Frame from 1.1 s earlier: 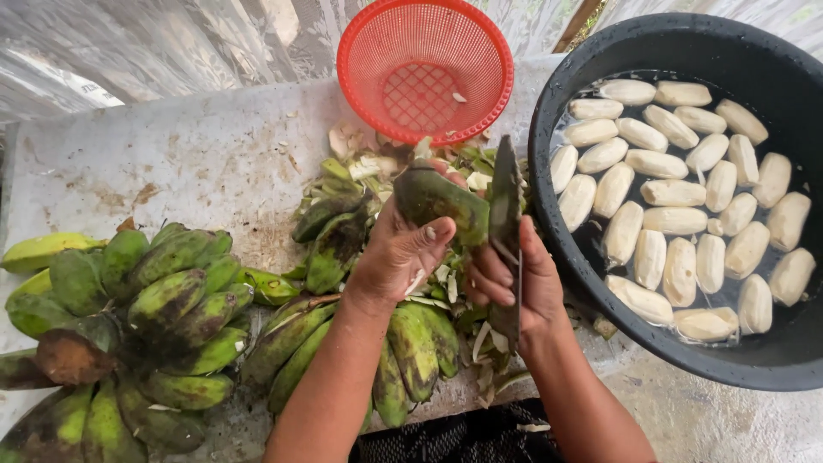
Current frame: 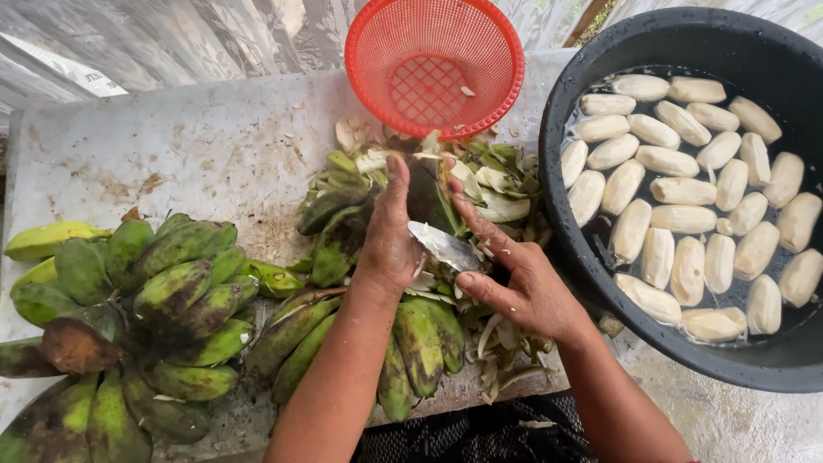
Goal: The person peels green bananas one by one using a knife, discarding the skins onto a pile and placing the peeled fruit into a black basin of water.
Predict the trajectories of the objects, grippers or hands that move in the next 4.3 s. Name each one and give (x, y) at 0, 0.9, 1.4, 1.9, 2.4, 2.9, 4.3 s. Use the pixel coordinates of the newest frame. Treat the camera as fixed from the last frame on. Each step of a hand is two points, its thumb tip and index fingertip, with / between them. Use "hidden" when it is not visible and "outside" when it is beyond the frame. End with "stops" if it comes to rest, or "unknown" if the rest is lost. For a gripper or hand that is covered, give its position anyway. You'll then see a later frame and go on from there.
metal kitchen knife: (453, 251) (431, 246) (441, 250) (451, 245) (458, 251) (485, 239) (443, 248)
left hand: (384, 158)/(444, 161) (368, 176)/(420, 183) (368, 178)/(420, 180) (388, 180)/(412, 176) (407, 196)/(415, 176) (369, 169)/(413, 169) (379, 161)/(427, 174)
right hand: (457, 281)/(459, 199) (430, 271)/(437, 216) (439, 271)/(443, 211) (448, 258)/(445, 212) (468, 251)/(454, 224) (501, 233)/(472, 216) (449, 266)/(450, 212)

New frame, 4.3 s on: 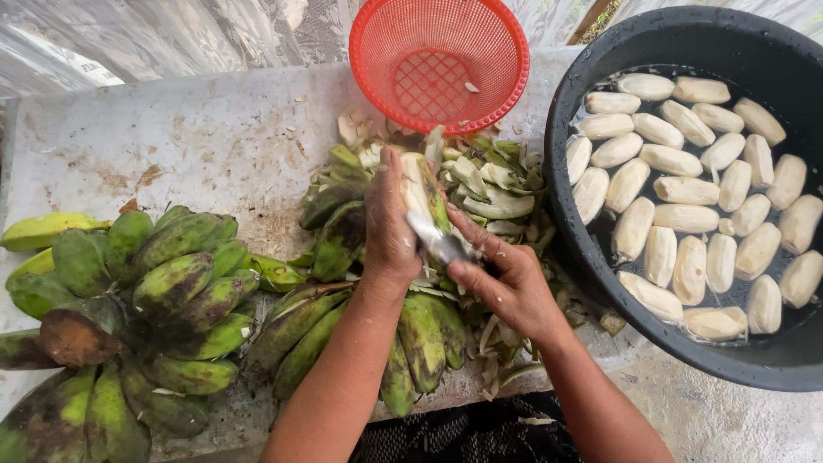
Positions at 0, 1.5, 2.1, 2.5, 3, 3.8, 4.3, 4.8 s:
green banana: (423, 197) (421, 204) (408, 185) (424, 195) (442, 212) (457, 225) (457, 229) (399, 190)
metal kitchen knife: (446, 246) (475, 249) (479, 235) (449, 256) (482, 243) (501, 264) (504, 245) (543, 254)
left hand: (384, 157)/(431, 171) (369, 163)/(427, 154) (346, 158)/(397, 140) (372, 159)/(425, 160) (407, 167)/(452, 174) (444, 179)/(471, 172) (457, 191)/(470, 177) (347, 149)/(405, 157)
right hand: (453, 264)/(454, 209) (496, 228)/(459, 228) (482, 266)/(506, 194) (454, 282)/(464, 210) (483, 249)/(468, 202) (503, 243)/(484, 211) (518, 228)/(488, 208) (563, 221)/(501, 197)

